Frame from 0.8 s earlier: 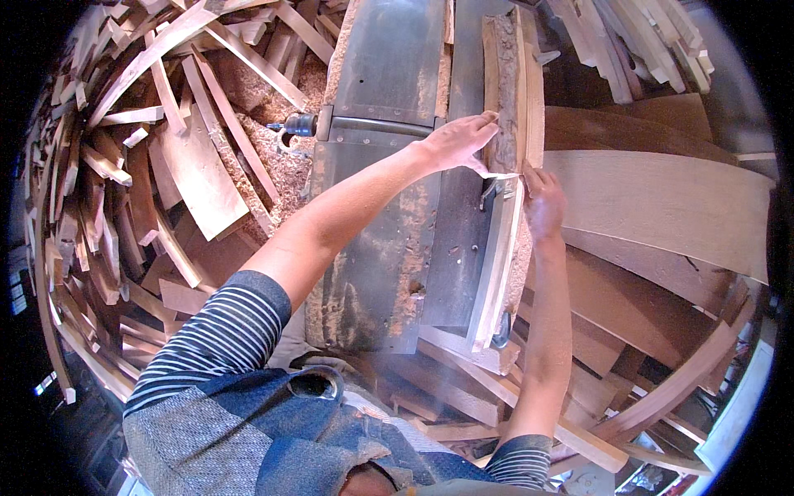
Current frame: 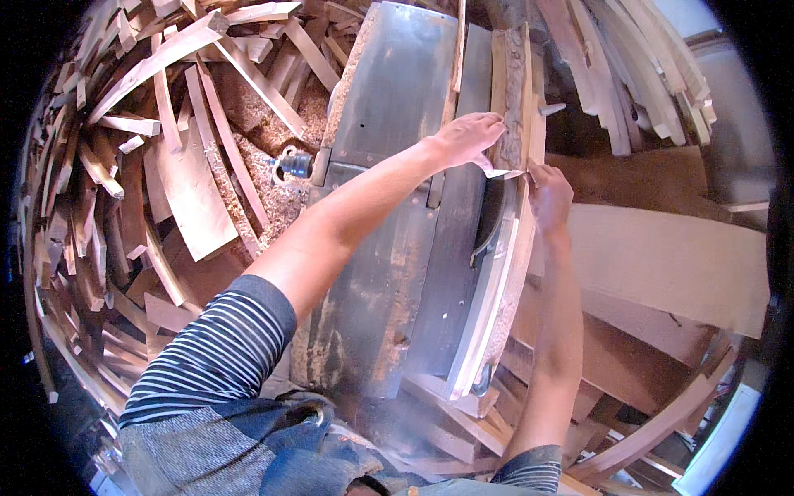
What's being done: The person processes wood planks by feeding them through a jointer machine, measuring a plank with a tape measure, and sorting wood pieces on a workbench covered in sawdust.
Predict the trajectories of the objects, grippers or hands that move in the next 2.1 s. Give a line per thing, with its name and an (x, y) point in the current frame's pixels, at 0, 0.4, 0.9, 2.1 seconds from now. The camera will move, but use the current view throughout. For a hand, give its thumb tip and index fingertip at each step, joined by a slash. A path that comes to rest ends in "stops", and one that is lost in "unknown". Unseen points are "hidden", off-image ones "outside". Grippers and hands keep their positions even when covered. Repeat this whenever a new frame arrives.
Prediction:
thick wood plank with bark edge: (506, 102) (512, 70) (498, 63) (321, 438)
thin pale wood slat: (527, 99) (601, 76) hidden hidden
left hand: (488, 166)/(499, 127) (497, 125)/(496, 101) (511, 85)/(494, 63) (340, 418)/(339, 415)
right hand: (532, 180)/(528, 161) (611, 155)/(613, 140) (491, 468)/(498, 465) (350, 472)/(386, 458)

